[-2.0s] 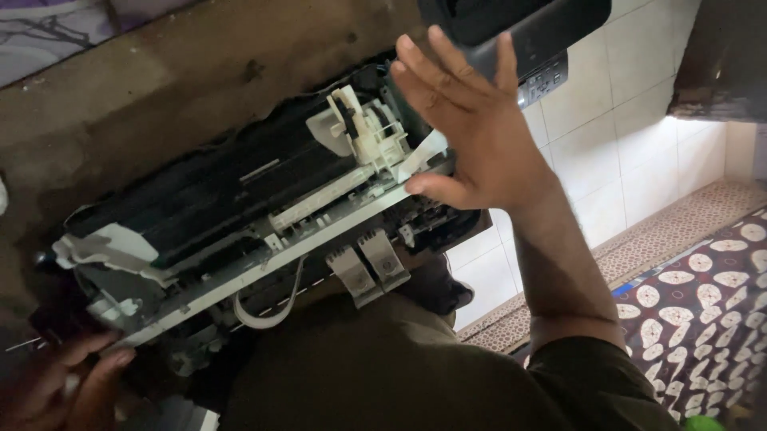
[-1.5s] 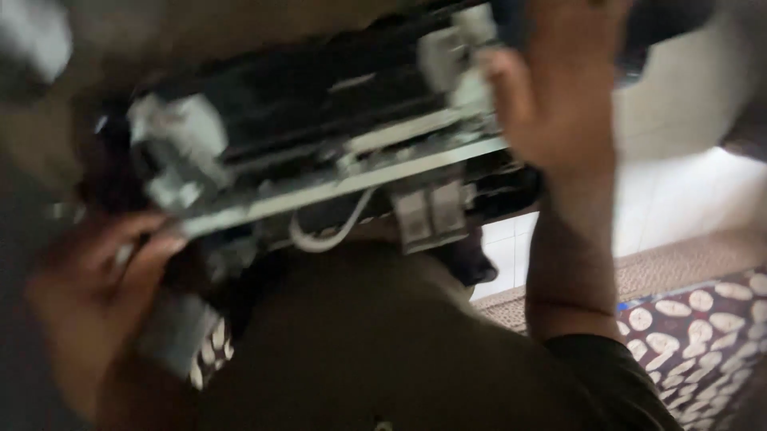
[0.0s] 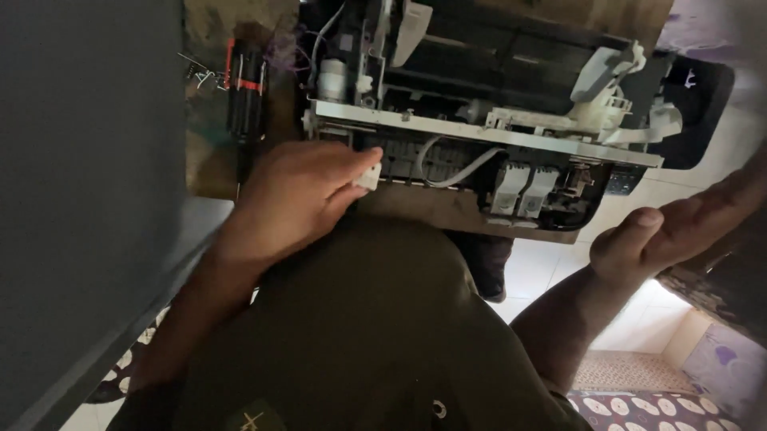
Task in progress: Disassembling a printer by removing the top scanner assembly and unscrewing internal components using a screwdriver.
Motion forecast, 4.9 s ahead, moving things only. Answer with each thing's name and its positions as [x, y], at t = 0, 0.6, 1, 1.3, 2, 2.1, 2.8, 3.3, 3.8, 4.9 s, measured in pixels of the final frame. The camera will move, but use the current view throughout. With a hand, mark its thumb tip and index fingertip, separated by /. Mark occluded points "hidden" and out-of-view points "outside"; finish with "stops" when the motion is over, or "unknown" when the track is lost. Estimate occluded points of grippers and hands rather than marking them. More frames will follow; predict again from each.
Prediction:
black and red multi-bit screwdriver: [246, 93] [246, 93] [246, 93] [250, 96] [412, 232] [418, 225] [477, 209] [472, 214] [470, 214] [461, 214]
small white plastic bracket: [369, 176] [403, 152] stops
left hand: [358, 187]/[375, 150] [382, 173]/[383, 140] [272, 142]/[204, 100] [276, 130]/[236, 112] [383, 237]/[368, 188] [391, 233]/[387, 187] [240, 125]/[223, 105] [247, 97]/[226, 74] [255, 96]/[241, 78] [235, 101]/[237, 103]
right hand: [654, 218]/outside [663, 220]/[734, 197] [643, 212]/[719, 189] [631, 213]/[716, 192] [361, 275]/[399, 154] [363, 251]/[382, 168] [445, 223]/[461, 175] [442, 232]/[457, 182] [440, 232]/[454, 184] [433, 235]/[449, 185]

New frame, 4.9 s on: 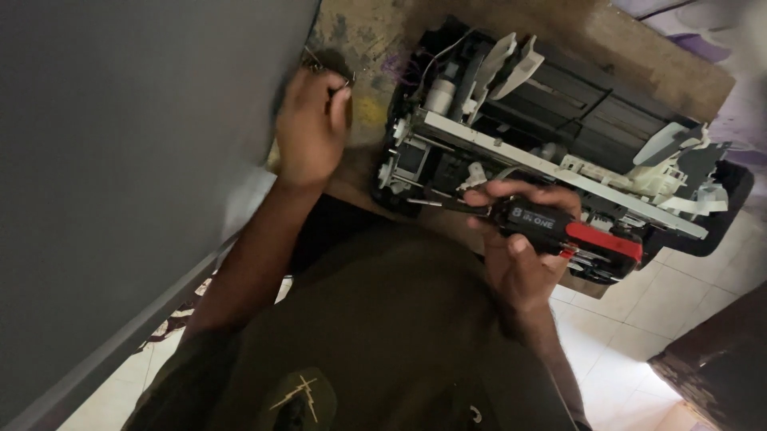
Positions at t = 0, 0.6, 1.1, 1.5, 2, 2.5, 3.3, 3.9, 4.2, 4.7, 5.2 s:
black and red multi-bit screwdriver: [552, 227] [559, 226] [565, 226] [567, 226] [622, 223] [713, 160] [596, 93] [488, 141] [410, 123] [378, 66] [372, 61]
small silver screw: hidden hidden hidden hidden [359, 80] [406, 119] [498, 151] hidden hidden hidden hidden
left hand: [340, 91]/[340, 94] [319, 95]/[300, 58] [319, 91]/[309, 66] [321, 91]/[312, 71] [349, 80]/[364, 85] [403, 105]/[413, 119] [496, 135]/[506, 153] [513, 167]/[514, 160] [411, 130]/[436, 137] [358, 73]/[383, 99] [358, 73]/[380, 94]
right hand: [519, 242]/[538, 202] [523, 238]/[541, 200] [530, 238]/[548, 201] [532, 238]/[549, 200] [582, 233]/[594, 199] [666, 204]/[689, 139] [498, 171]/[529, 146] [458, 223]/[445, 204] [570, 218]/[559, 207] [494, 120]/[489, 109] [476, 110]/[478, 107]

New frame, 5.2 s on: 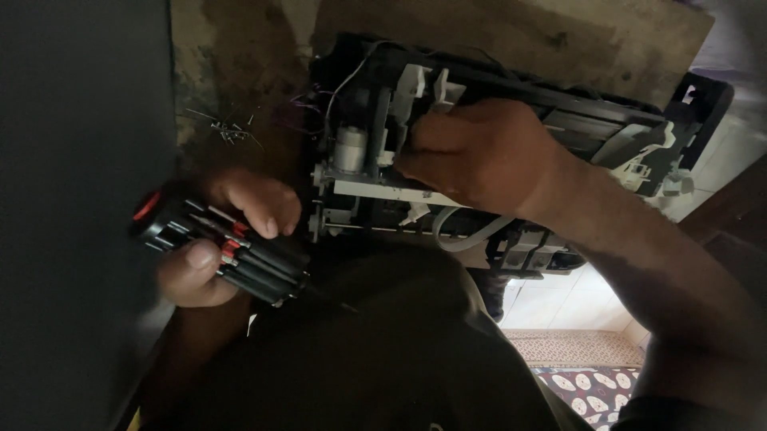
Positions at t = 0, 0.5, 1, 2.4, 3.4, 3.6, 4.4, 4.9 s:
black and red multi-bit screwdriver: [225, 247] [237, 249] [257, 245] [355, 198] [347, 296] [428, 262] [682, 212] [716, 274]
left hand: [215, 253]/[263, 235] [231, 250]/[277, 234] [255, 246]/[293, 229] [393, 202]/[392, 142] [410, 298]/[408, 224] [477, 321]/[457, 240] [305, 175]/[329, 190] [351, 259]/[373, 247]
right hand: [403, 161]/[404, 160] [401, 167]/[398, 165] [413, 156]/[402, 169] [475, 202]/[473, 207] [441, 372]/[447, 264] [443, 323]/[432, 255] [708, 254]/[705, 173] [712, 312]/[741, 237]

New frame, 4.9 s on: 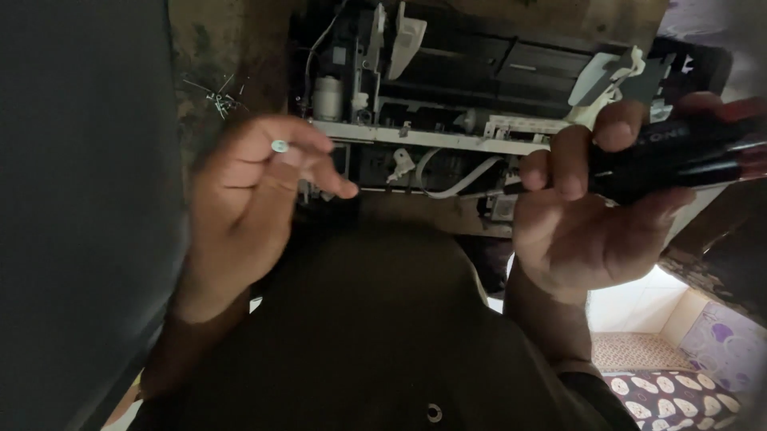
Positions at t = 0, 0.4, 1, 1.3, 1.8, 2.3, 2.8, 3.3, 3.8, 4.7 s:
black and red multi-bit screwdriver: [677, 153] [650, 219] [592, 215] [566, 262] [578, 219] [562, 286] [568, 271] [561, 191] [486, 69] [445, 65]
small silver screw: [279, 146] [368, 183] [371, 189] [378, 181] [394, 180] [389, 164] [401, 158] [390, 140] hidden hidden
left hand: [305, 152]/[329, 147] [374, 188]/[391, 164] [379, 197]/[395, 173] [384, 191]/[393, 165] [394, 187]/[408, 156] [393, 169]/[378, 178] [403, 169]/[406, 136] [395, 152]/[400, 99] [276, 64]/[277, 31] [354, 164]/[345, 73]
right hand: [678, 193]/[694, 110] [615, 268]/[635, 166] [522, 260]/[581, 144] [494, 288]/[551, 207] [521, 261]/[565, 155] [468, 290]/[512, 224] [515, 318]/[484, 222] [527, 241]/[489, 156] [432, 117]/[410, 64] [396, 112]/[369, 63]

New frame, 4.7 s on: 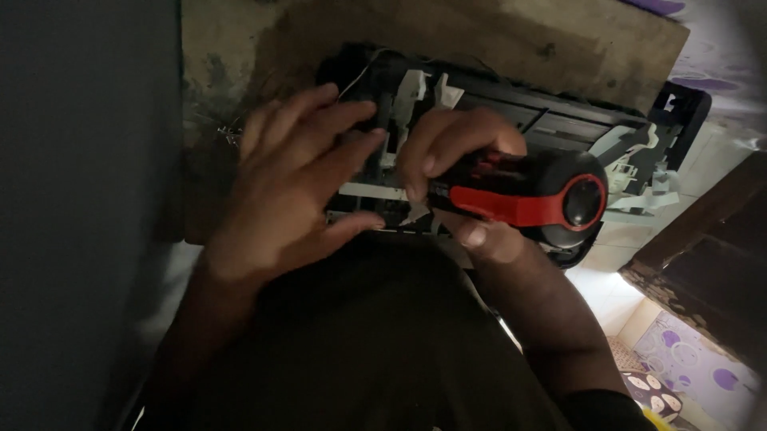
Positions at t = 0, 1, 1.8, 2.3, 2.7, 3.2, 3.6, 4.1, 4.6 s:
black and red multi-bit screwdriver: [518, 195] [493, 199] [498, 197] [498, 254] [489, 232] [492, 235] [476, 217] [475, 223] [489, 248]
left hand: [378, 219]/[379, 134] [384, 200]/[391, 135] [382, 205]/[385, 136] [381, 202]/[395, 126] [380, 204]/[393, 133] [382, 206]/[390, 137] [382, 205]/[386, 133] stops
right hand: [463, 232]/[435, 173] [438, 231]/[413, 172] [484, 221]/[490, 149] [470, 283]/[438, 191] [481, 247]/[446, 169] [450, 269]/[472, 185] [444, 276]/[480, 200] [445, 268]/[459, 165] [457, 248]/[460, 183]

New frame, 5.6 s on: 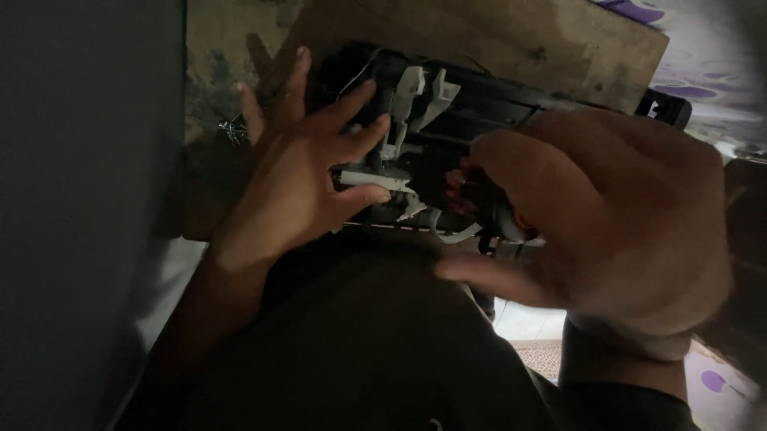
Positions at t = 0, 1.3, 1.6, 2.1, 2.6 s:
black and red multi-bit screwdriver: [482, 198] [482, 220] [492, 210] [480, 203] [510, 211]
right hand: [434, 265]/[478, 159] [471, 261]/[490, 220] [467, 245]/[504, 209] [452, 284]/[455, 216] [558, 274]/[561, 208]

